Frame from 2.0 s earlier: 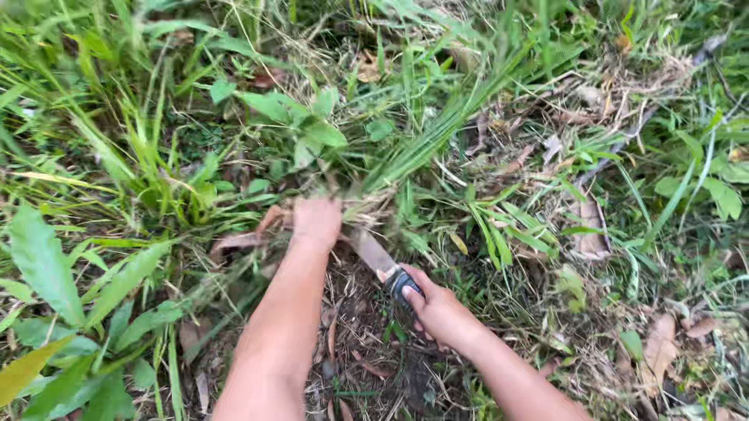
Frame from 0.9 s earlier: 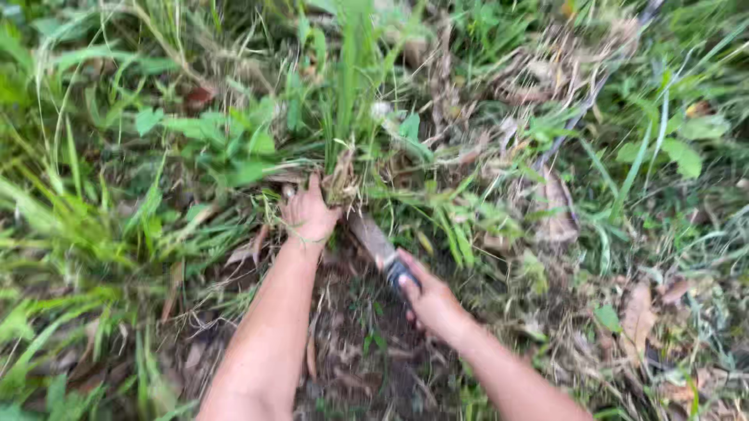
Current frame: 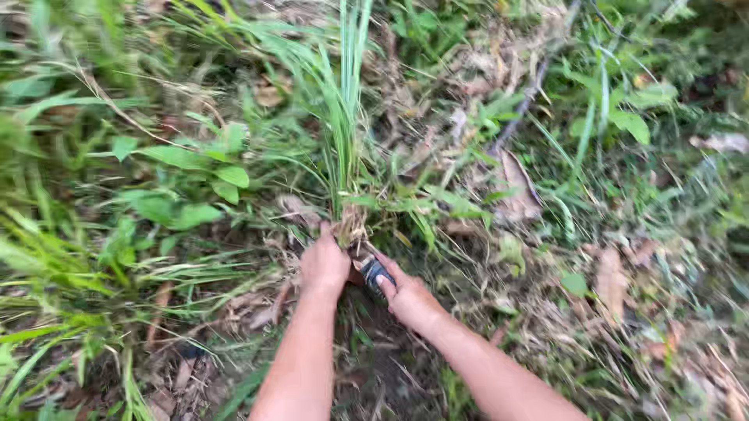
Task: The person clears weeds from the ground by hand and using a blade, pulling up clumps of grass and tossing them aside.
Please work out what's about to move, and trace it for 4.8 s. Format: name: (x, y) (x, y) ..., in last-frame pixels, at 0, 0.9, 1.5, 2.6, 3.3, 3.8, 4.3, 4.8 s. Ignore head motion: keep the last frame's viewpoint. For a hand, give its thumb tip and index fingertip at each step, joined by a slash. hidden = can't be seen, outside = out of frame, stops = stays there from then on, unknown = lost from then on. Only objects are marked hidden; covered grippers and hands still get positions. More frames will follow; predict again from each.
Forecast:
machete with black handle: (367, 264) (500, 216) (420, 275) (671, 254) (503, 309) (491, 334) (600, 283) outside
clump of long grass with dry roots: (346, 158) (107, 261) (222, 225) (405, 138) (447, 217) (400, 207) (471, 117) (553, 133)
left hand: (336, 249)/(323, 223) (186, 234)/(160, 238) (311, 269)/(295, 271) (406, 193)/(387, 163) (408, 281)/(395, 258) (419, 264)/(401, 258) (518, 159)/(500, 138) (454, 183)/(472, 163)
right hand: (380, 280)/(380, 254) (551, 257)/(548, 238) (459, 318)/(454, 283) (693, 312)/(717, 284) (538, 345)/(538, 311) (529, 404)/(524, 364) (626, 391)/(636, 328) outside

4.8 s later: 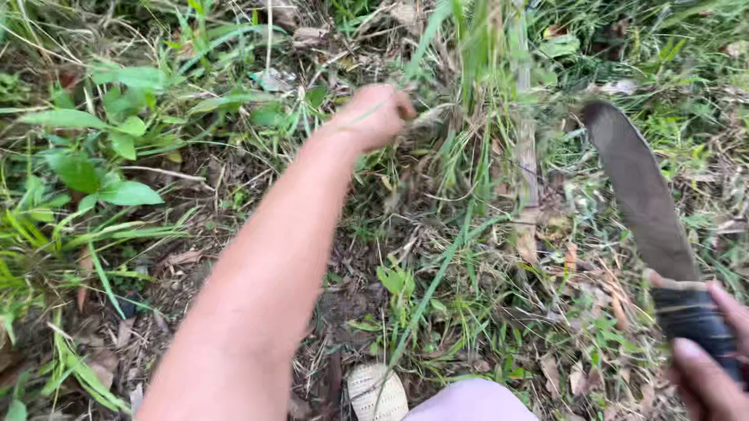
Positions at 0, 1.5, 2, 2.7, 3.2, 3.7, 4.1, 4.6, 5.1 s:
machete with black handle: (655, 228) (382, 260) (390, 205) (361, 187) (377, 182) (387, 181) (374, 199) (358, 207) (340, 203)
left hand: (389, 129)/(408, 111) (167, 187)/(156, 183) (322, 186)/(322, 155) (186, 293)/(186, 286) (291, 221)/(290, 197) (320, 174)/(315, 183) (330, 196)/(324, 213) (124, 343)/(108, 327) (279, 222)/(291, 206)
right hand: (666, 331)/(690, 285) (417, 296)/(410, 289) (419, 228)/(411, 215) (389, 207)/(392, 206) (413, 199)/(418, 191) (385, 205)/(395, 200) (381, 217)/(389, 205) (397, 237)/(397, 224) (374, 218)/(380, 209)

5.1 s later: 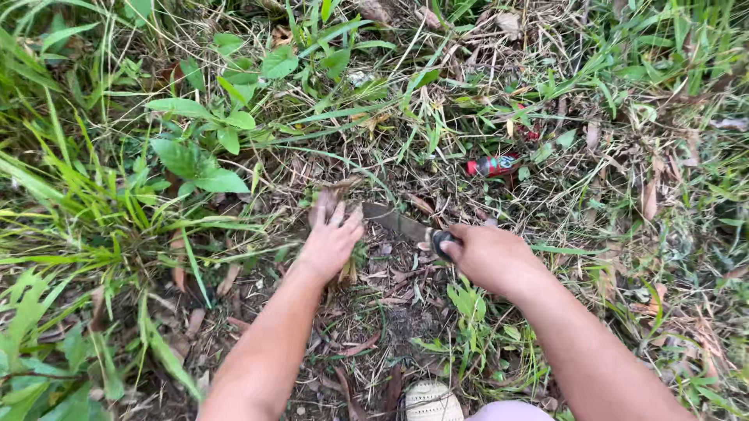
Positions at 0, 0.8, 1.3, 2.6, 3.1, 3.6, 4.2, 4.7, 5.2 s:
machete with black handle: (410, 228) (416, 237) (415, 231) (342, 236) (343, 249) (269, 279) (241, 253) (252, 234) (264, 232)
grass tuft with a yellow leaf: (111, 228) (111, 228) (111, 228) (111, 228) (111, 228) (58, 199) outside (55, 132) outside
left hand: (345, 240)/(356, 225) (311, 280)/(317, 270) (316, 205)/(312, 200) (241, 182)/(237, 167) (197, 362)/(196, 353) (175, 243)/(131, 239) (103, 215)/(73, 215) (153, 183)/(104, 152) (100, 187)/(117, 205)
right hand: (446, 245)/(450, 235) (426, 247)/(438, 237) (425, 243)/(436, 230) (383, 253)/(372, 252) (393, 267)/(386, 261) (291, 295)/(287, 271) (275, 280)/(272, 254) (276, 249)/(281, 238) (296, 247)/(291, 231)

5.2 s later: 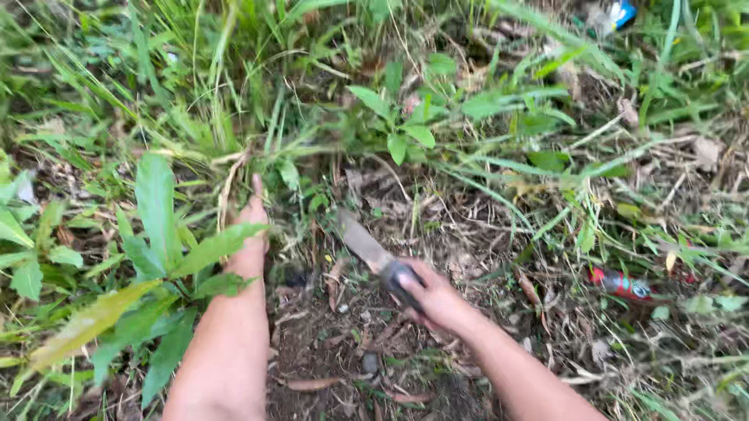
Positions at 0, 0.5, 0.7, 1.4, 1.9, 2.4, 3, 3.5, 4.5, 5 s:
machete with black handle: (377, 257) (362, 280) (357, 282) (362, 273) (421, 275) (426, 278) (414, 272) (412, 287) (413, 277) (409, 283)
grass tuft with a yellow leaf: (234, 140) (235, 167) (227, 190) (185, 278) (99, 360) (356, 215) (376, 225) outside (311, 261) outside
left hand: (257, 175)/(259, 190) (255, 201)/(267, 215) (250, 223)/(258, 227) (228, 263)/(249, 279) (221, 285)/(203, 274) (357, 219)/(321, 186) (342, 237)/(339, 230) (280, 399)/(282, 367) (313, 268)/(283, 269) (364, 355)/(326, 325)
right hand: (404, 283)/(399, 264) (384, 298)/(379, 278) (380, 307)/(378, 281) (374, 294)/(368, 259) (462, 303)/(451, 283) (454, 302)/(448, 273) (442, 316)/(441, 280) (445, 327)/(444, 294) (448, 322)/(450, 294) (449, 321)/(451, 291)

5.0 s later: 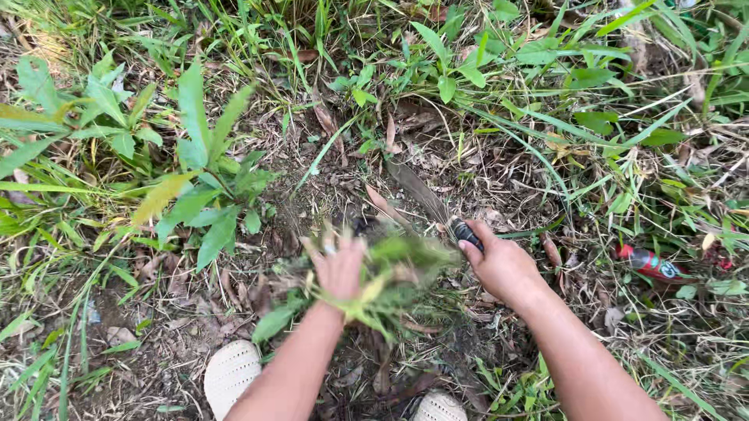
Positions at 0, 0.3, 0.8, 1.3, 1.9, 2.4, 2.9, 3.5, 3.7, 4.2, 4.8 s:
machete with black handle: (435, 208) (449, 209) (501, 202) (449, 189) (488, 166) (464, 154) (474, 167) (469, 167) (483, 153) (489, 154) (523, 213)
grass tuft with a yellow leaf: (386, 275) (400, 298) (320, 70) (282, 77) (441, 86) (433, 85) (428, 106) (433, 103) (429, 96) (374, 106) (266, 192)
left hand: (382, 272)/(353, 243) (371, 306)/(370, 277) (332, 100)/(301, 92) (295, 128)/(268, 108) (403, 115)/(398, 79) (406, 110)/(399, 87) (370, 100)/(390, 93) (385, 110)/(395, 88) (396, 115)/(396, 98) (376, 138)/(364, 130) (306, 225)/(297, 221)
right hand: (465, 244)/(472, 224) (482, 243)/(486, 222) (546, 245)/(537, 232) (480, 233)/(476, 212) (511, 205)/(514, 181) (480, 187)/(488, 169) (497, 196)/(498, 175) (503, 200)/(498, 172) (515, 185)/(512, 161) (486, 190)/(483, 169) (560, 243)/(550, 224)

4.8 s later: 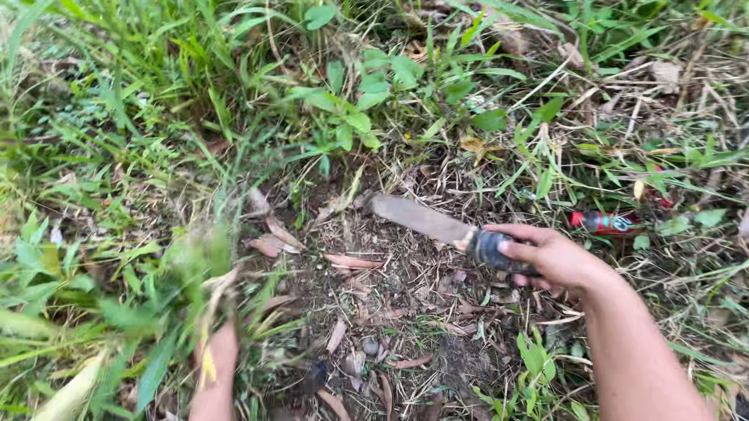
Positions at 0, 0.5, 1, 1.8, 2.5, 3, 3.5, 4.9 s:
machete with black handle: (447, 229) (392, 226) (397, 241) (393, 225) (351, 232) (328, 244) (344, 221) (297, 258)
grass tuft with a yellow leaf: (217, 287) (335, 150) (335, 147) (186, 177) (211, 147) (272, 141) outside (277, 133)
left hand: (266, 304)/(259, 301) (323, 184)/(302, 161) (331, 182)/(324, 183) (230, 191)/(231, 185) (240, 185)/(220, 171) (273, 161)/(272, 158) (6, 366)/outside (262, 153)/(257, 154)
right hand: (486, 247)/(475, 229) (420, 245)/(420, 226) (411, 253)/(415, 240) (436, 245)/(432, 240) (394, 245)/(387, 249) (342, 262)/(348, 257) (384, 237)/(376, 225) (318, 287)/(320, 277)

